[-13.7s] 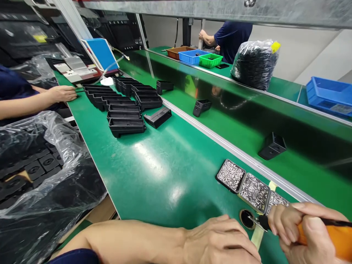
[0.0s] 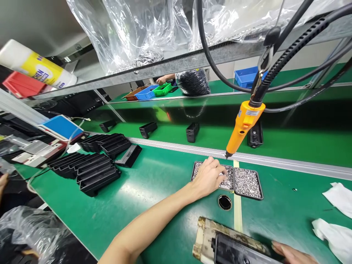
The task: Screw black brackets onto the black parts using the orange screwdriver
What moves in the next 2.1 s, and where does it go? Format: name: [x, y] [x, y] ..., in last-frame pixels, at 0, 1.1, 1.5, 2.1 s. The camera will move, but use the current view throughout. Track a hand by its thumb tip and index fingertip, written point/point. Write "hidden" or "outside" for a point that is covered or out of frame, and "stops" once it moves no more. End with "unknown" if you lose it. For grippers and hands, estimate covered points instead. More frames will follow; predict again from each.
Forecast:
black plastic housing: [243, 254] outside outside [231, 246]
left hand: [228, 177]/[226, 175] outside/[239, 260] outside/[245, 260] [207, 173]/[206, 176]

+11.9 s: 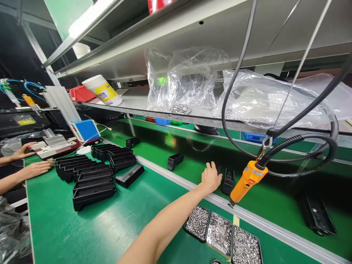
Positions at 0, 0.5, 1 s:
black plastic housing: [228, 181] [219, 173] [209, 165]

